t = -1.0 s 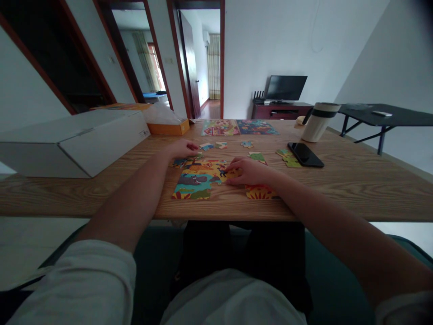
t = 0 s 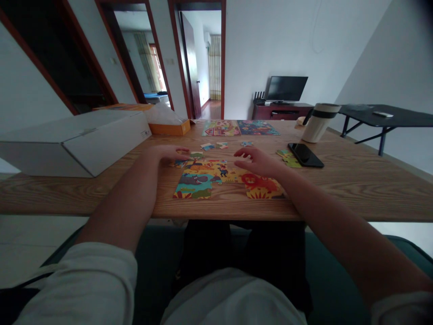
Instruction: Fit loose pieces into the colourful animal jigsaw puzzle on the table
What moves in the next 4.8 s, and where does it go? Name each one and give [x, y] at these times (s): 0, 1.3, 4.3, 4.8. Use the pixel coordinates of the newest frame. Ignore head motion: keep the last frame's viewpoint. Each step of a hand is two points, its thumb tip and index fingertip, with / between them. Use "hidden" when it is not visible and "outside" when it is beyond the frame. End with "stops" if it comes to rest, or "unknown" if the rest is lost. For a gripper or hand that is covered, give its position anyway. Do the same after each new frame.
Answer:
white, teal and red puzzle piece: hidden [163, 151] [175, 151] [215, 159]
right hand: [234, 163]/[233, 158] [241, 153]/[240, 151] [259, 148]/[258, 149] [236, 158]/[233, 154]

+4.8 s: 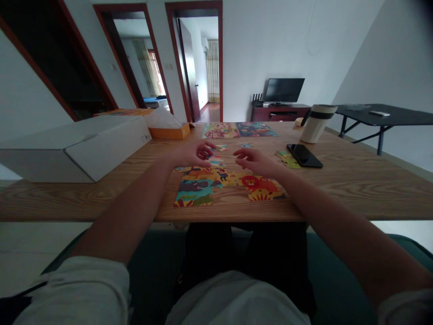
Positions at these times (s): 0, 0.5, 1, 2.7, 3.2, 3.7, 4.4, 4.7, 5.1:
white, teal and red puzzle piece: [216, 162] [225, 167] [224, 175] [178, 156] [177, 156] stops
light blue puzzle piece: [246, 145] [246, 145] [246, 145] [246, 145] [246, 145] [246, 145] [243, 145] [239, 144] [239, 162]
left hand: [211, 167]/[215, 151] [223, 166]/[230, 151] [227, 168]/[229, 156] [177, 151]/[179, 153] [177, 155]/[173, 144] [182, 145]/[183, 141] [188, 141]/[190, 136] [224, 152]/[227, 144] [233, 163]/[235, 159]
right hand: [237, 160]/[233, 157] [230, 169]/[229, 165] [231, 171]/[229, 172] [255, 151]/[253, 150] [241, 149]/[243, 146] [242, 141]/[245, 142] [243, 140]/[244, 144] [242, 143]/[244, 146] [254, 150]/[251, 152]

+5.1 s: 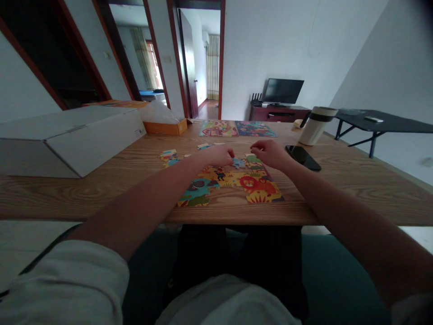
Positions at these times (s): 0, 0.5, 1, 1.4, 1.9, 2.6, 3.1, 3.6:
left hand: [231, 163]/[233, 159] [236, 167]/[240, 159] [232, 160]/[241, 162] [229, 165]/[243, 166] [243, 173]/[248, 165] [244, 173]/[247, 164] [243, 171]/[249, 165] [249, 172]/[249, 164]
right hand: [253, 150]/[250, 152] [257, 156]/[253, 155] [256, 157]/[252, 157] [256, 158]/[252, 157] [255, 159]/[252, 158] [254, 161]/[252, 160] stops

